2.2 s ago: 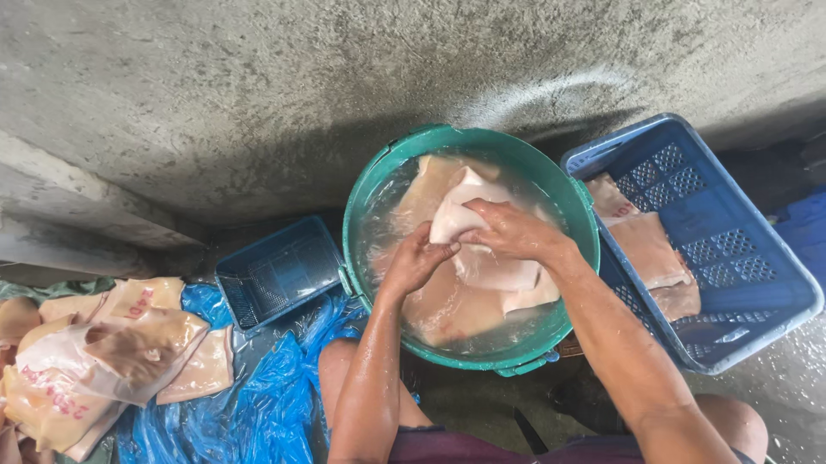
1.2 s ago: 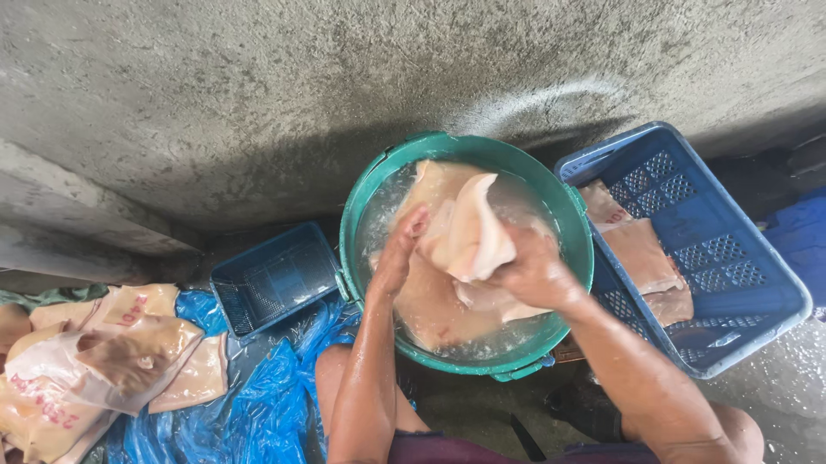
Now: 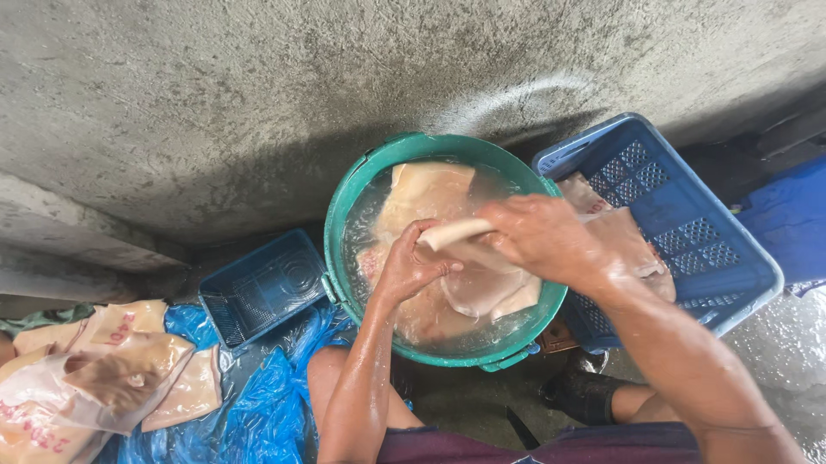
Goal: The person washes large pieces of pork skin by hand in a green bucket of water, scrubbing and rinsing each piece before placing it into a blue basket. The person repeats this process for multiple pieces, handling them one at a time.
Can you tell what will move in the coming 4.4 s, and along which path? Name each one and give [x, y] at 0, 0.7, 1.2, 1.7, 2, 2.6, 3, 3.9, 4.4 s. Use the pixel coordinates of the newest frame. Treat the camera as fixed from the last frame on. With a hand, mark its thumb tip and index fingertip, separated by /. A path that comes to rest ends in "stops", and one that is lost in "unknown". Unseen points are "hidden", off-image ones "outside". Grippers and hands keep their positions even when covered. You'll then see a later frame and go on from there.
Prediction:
pale pork skin sheet: [475, 258] [503, 223] [502, 232] [521, 228] [529, 244] [692, 185] [606, 212] [571, 200] [583, 199]
left hand: [462, 267]/[445, 224] [436, 233]/[429, 216] [441, 245]/[436, 226] [454, 246]/[450, 225] [473, 253]/[470, 232] [608, 191]/[600, 180] [558, 221]/[548, 211] [546, 205]/[542, 177] [563, 184]/[575, 157]
right hand: [486, 239]/[489, 222] [547, 219]/[554, 201] [542, 232]/[547, 224] [563, 230]/[566, 219] [568, 238]/[572, 231] [755, 182]/[762, 186] [659, 195]/[665, 200] [602, 187]/[611, 170] [592, 204]/[589, 198]

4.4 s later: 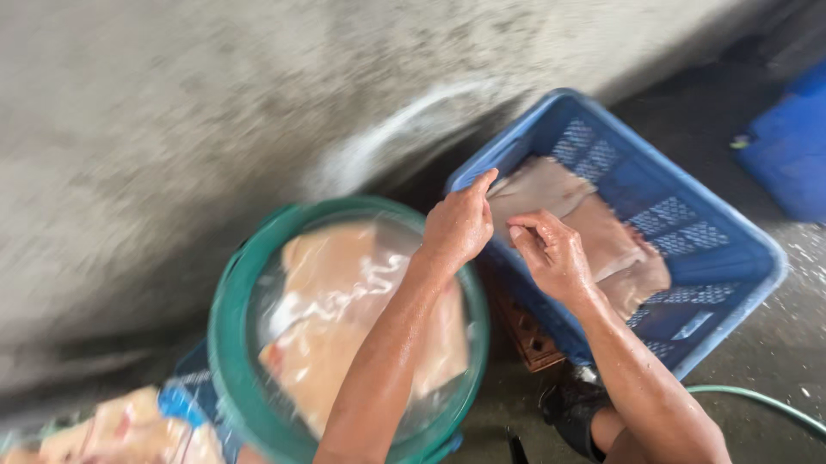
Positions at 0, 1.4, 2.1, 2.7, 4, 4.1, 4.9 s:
pinkish pork skin with red stamp: hidden [351, 318] [332, 303] [356, 310] [391, 352] [376, 355] [371, 348]
left hand: [479, 210]/[486, 173] [320, 316]/[316, 309] [309, 322]/[284, 303] [329, 325]/[299, 304] [345, 337]/[341, 316] [337, 334]/[322, 309] [324, 306]/[306, 298]
right hand: [512, 232]/[510, 221] [350, 303]/[347, 273] [339, 306]/[336, 274] [367, 346]/[350, 330] [375, 288]/[376, 275] [380, 288]/[379, 273] [341, 338]/[338, 301]

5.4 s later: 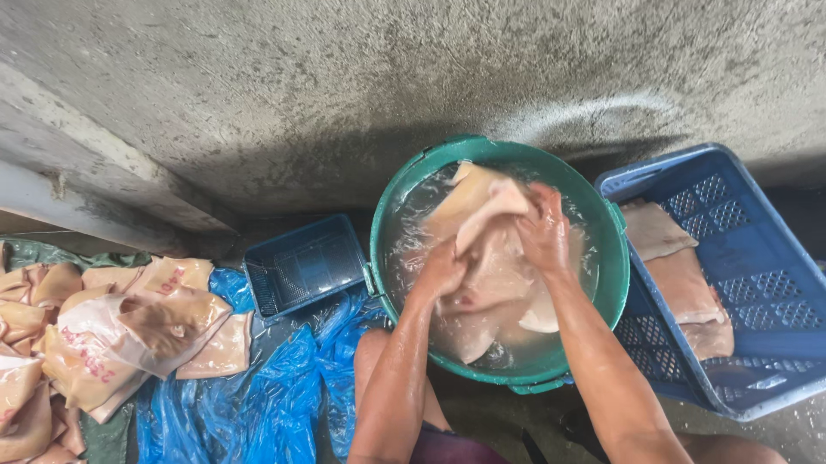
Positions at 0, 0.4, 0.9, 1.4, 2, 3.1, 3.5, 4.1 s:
pinkish pork skin with red stamp: [490, 258] [494, 263] [496, 265] [506, 240] [512, 255] [496, 238] [491, 238] [498, 237]
left hand: [471, 256]/[461, 239] [450, 260]/[442, 249] [460, 251]/[442, 247] [454, 250]/[445, 243] [454, 262]/[454, 229] [460, 269]/[441, 249] [453, 270]/[436, 236] [458, 255]/[453, 247]
right hand: [511, 221]/[523, 190] [459, 276]/[458, 234] [475, 270]/[477, 239] [497, 234]/[510, 205] [503, 301]/[503, 252] [482, 258]/[484, 229] [474, 272]/[475, 241] [477, 267]/[477, 250]

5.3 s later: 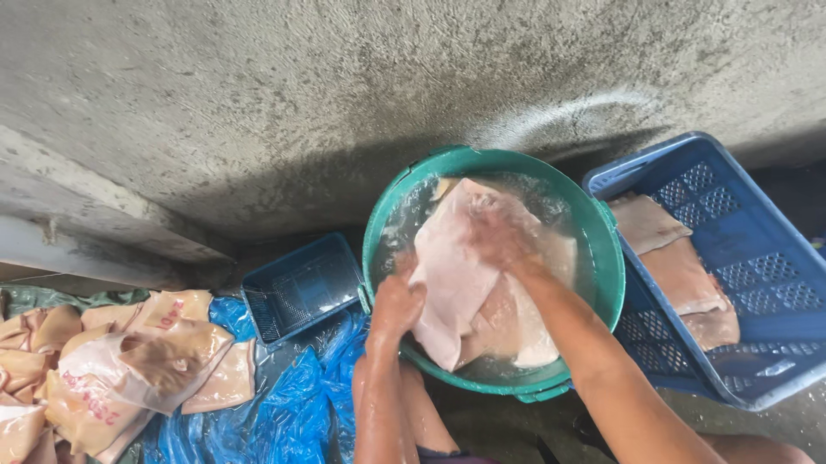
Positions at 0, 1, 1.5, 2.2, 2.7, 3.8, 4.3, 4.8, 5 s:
pinkish pork skin with red stamp: [465, 264] [485, 239] [495, 251] [517, 242] [523, 222] [494, 277] [488, 270] [500, 249] [520, 257]
left hand: [422, 282]/[417, 254] [467, 273]/[424, 226] [447, 275]/[443, 263] [474, 281]/[458, 220] [459, 272]/[462, 225] [473, 270]/[465, 243] [465, 268]/[465, 258] [486, 271]/[443, 215] [502, 276]/[463, 213]
right hand: [466, 235]/[469, 213] [479, 257]/[477, 245] [462, 306]/[458, 266] [562, 225]/[547, 206] [468, 268]/[473, 251] [511, 264]/[517, 249] [502, 248]/[509, 228] [526, 249]/[530, 226] [562, 258]/[555, 233]

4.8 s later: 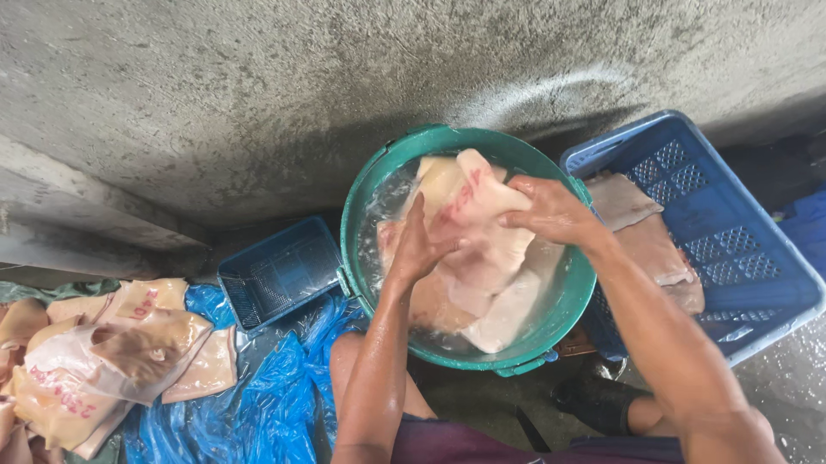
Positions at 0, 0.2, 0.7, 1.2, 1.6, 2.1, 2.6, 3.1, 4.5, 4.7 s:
pinkish pork skin with red stamp: [478, 226] [497, 231] [545, 236] [568, 242] [543, 239] [577, 249] [566, 235] [600, 226] [631, 320] [627, 318]
left hand: [464, 248]/[421, 194] [480, 251]/[441, 190] [494, 263]/[492, 220] [549, 219]/[548, 198] [530, 250]/[529, 209] [512, 260]/[515, 238] [494, 241]/[492, 227] [522, 239]/[514, 226] [601, 309]/[601, 303] [602, 315]/[606, 291]
right hand: [503, 224]/[506, 201] [536, 229]/[529, 205] [584, 228]/[600, 206] [598, 255]/[592, 203] [565, 243]/[556, 219] [613, 222]/[614, 205] [606, 235]/[612, 211] [623, 239]/[628, 220] [686, 289]/[679, 275] [670, 293]/[666, 282]

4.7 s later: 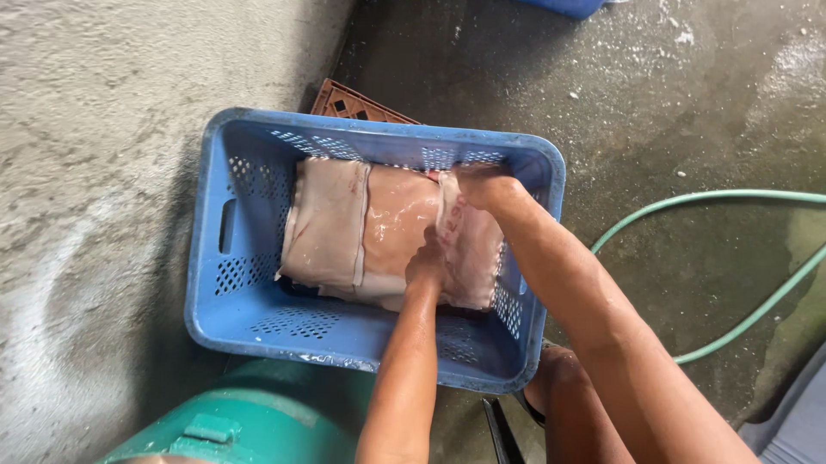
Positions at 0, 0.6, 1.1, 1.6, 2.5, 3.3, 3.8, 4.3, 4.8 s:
pinkish pork skin with red stamp: [467, 242] [440, 294] stops
left hand: [447, 272]/[429, 240] [417, 254]/[363, 209] outside outside outside/[223, 463] outside outside outside outside
right hand: [468, 188]/[457, 173] [408, 226]/[401, 189] outside/[208, 447] outside outside outside outside/[124, 430] outside outside

